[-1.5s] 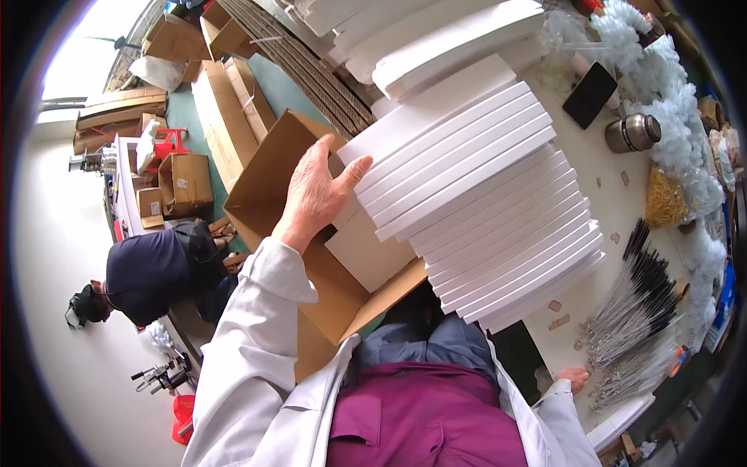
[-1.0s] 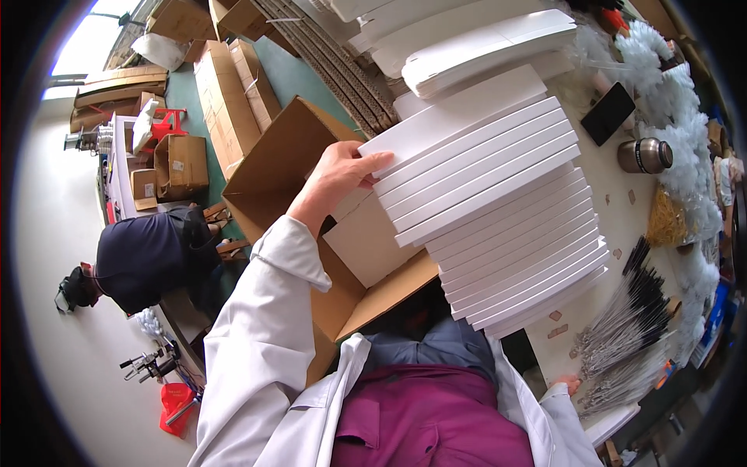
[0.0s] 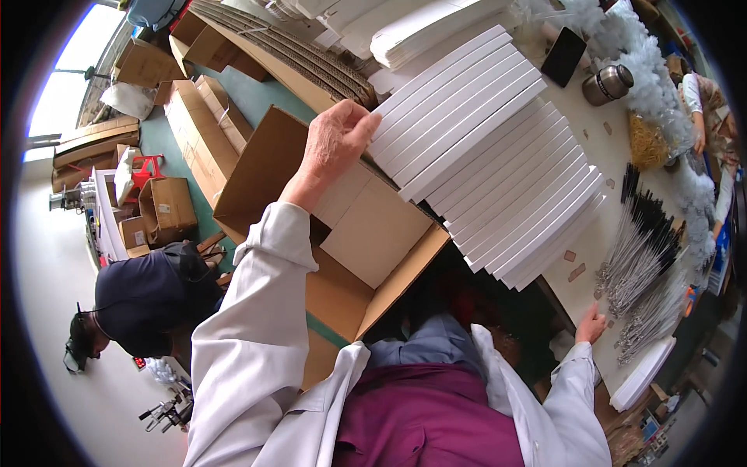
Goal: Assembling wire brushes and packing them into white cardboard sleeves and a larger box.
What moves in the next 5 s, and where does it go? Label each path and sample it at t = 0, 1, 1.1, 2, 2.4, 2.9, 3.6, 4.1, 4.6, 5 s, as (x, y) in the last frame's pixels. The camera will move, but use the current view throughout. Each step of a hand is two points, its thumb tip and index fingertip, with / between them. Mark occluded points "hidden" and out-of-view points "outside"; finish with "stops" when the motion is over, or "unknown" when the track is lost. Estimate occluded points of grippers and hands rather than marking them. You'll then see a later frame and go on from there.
bunch of long white cardboard sleeves: (441, 89) (448, 98) (448, 97) (450, 110) (449, 126) (451, 142) (317, 243) (316, 276) (330, 274) (332, 267)
bunch of long white cardboard sleeves: (468, 130) (468, 130) (468, 130) (481, 129) (487, 148) (484, 169) (344, 257) (340, 285) (354, 284) (353, 281)
left hand: (380, 121)/(367, 122) (437, 128)/(410, 101) (436, 127)/(410, 100) (447, 145)/(411, 132) (440, 167)/(414, 135) (442, 179)/(415, 126) (316, 310)/(289, 253) (321, 298)/(312, 272) (332, 285)/(325, 270) (334, 273)/(331, 261)
right hand: (594, 303)/(592, 318) (570, 300)/(565, 293) (559, 286)/(555, 278) (459, 149)/(495, 154) (460, 170)/(492, 182) (437, 192)/(478, 185) (313, 315)/(368, 271) (320, 301)/(345, 289) (334, 290)/(352, 283) (333, 278)/(345, 277)

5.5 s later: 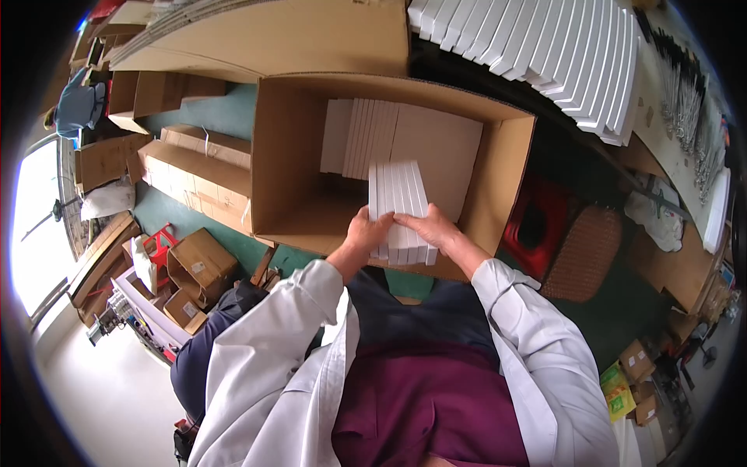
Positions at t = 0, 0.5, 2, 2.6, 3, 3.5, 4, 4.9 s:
bunch of long white cardboard sleeves: (389, 211) (394, 183) (414, 159) (406, 157) (391, 157) (326, 148) (342, 139) (347, 139)
bunch of long white cardboard sleeves: (414, 212) (418, 186) (433, 166) (434, 166) (449, 167) (447, 172) (449, 172) (441, 170)
left hand: (392, 210)/(381, 209) (400, 184)/(383, 176) (419, 182)/(394, 158) (417, 175)/(394, 153) (398, 179)/(381, 166) (336, 160)/(316, 151) (349, 145)/(328, 136) (346, 147)/(330, 141)
right hand: (395, 214)/(407, 210) (398, 187)/(415, 191) (417, 175)/(432, 179) (421, 176)/(444, 177) (430, 174)/(452, 178) (433, 177)/(455, 180) (435, 177)/(456, 182) (423, 175)/(451, 176)

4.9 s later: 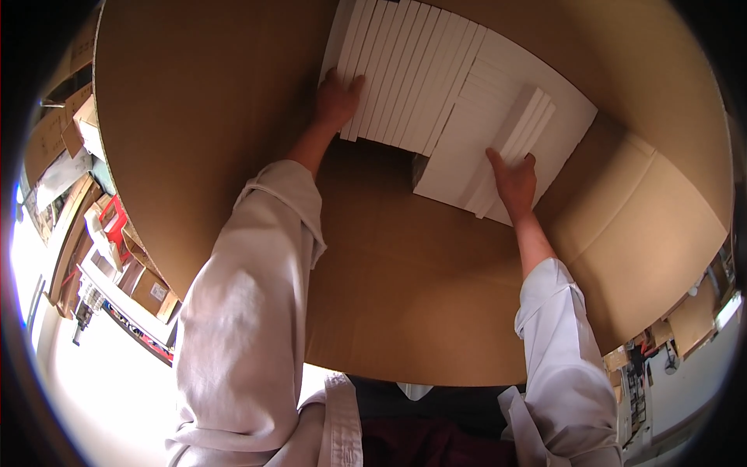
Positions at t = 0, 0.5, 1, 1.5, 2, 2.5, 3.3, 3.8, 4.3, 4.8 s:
bunch of long white cardboard sleeves: (514, 148) (510, 148) (513, 150) (510, 147) (499, 137) (465, 112) (456, 102) (359, 75) (327, 71) (318, 82)
left hand: (363, 81)/(334, 68) (459, 130)/(447, 113) (503, 177)/(485, 148) (502, 171)/(489, 147) (493, 169)/(478, 150) (460, 146)/(441, 126) (452, 127)/(437, 118) (366, 114)/(345, 99) (339, 100)/(314, 92) (330, 110)/(308, 103)
right hand: (488, 152)/(522, 158) (502, 153)/(513, 154) (510, 162)/(504, 167) (509, 160)/(504, 171) (498, 153)/(501, 173) (462, 127)/(464, 146) (455, 121)/(457, 132) (448, 124)/(449, 133) (445, 148)/(447, 156) (434, 150)/(438, 147)

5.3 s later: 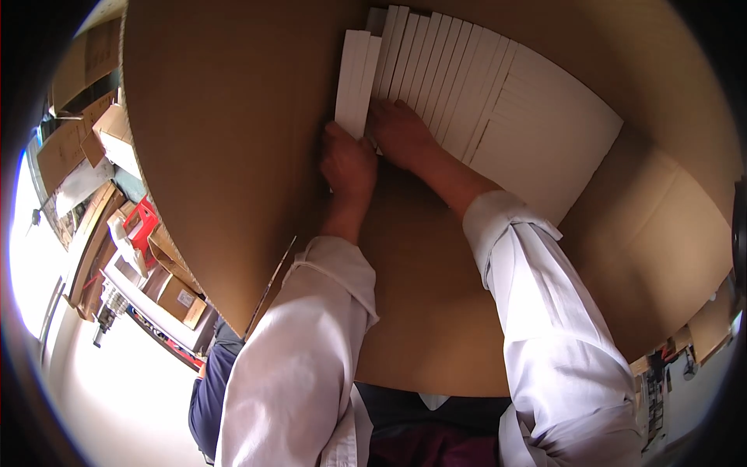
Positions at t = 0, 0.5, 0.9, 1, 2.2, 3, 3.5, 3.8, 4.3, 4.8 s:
bunch of long white cardboard sleeves: (350, 105) (349, 107) (346, 102) (347, 100) (338, 103) (344, 100) (348, 99) (353, 93) (352, 91) (368, 95)
left hand: (364, 139)/(336, 130) (361, 139)/(334, 128) (361, 129)/(333, 116) (359, 125)/(332, 112) (357, 125)/(327, 121) (362, 127)/(335, 123) (365, 123)/(336, 123) (362, 115)/(340, 119) (363, 121)/(348, 124) (359, 163)/(344, 159)
right hand: (376, 130)/(370, 117) (376, 132)/(371, 122) (380, 133)/(370, 120) (381, 134)/(369, 118) (373, 120)/(367, 113) (375, 121)/(374, 115) (376, 118)/(376, 114) (374, 118)/(376, 108) (370, 114)/(357, 84) (380, 101)/(359, 71)

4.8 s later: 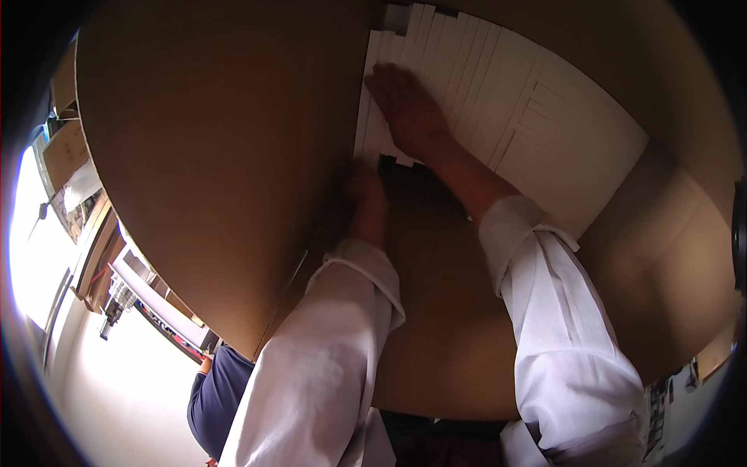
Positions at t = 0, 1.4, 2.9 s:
bunch of long white cardboard sleeves: (423, 70) (421, 79) (405, 77)
bunch of long white cardboard sleeves: (373, 98) (383, 77) (373, 68)
left hand: (364, 168)/(349, 163) (358, 130)/(362, 123) (358, 126)/(364, 122)
right hand: (387, 106)/(364, 74) (375, 86)/(373, 40) (443, 108)/(446, 65)

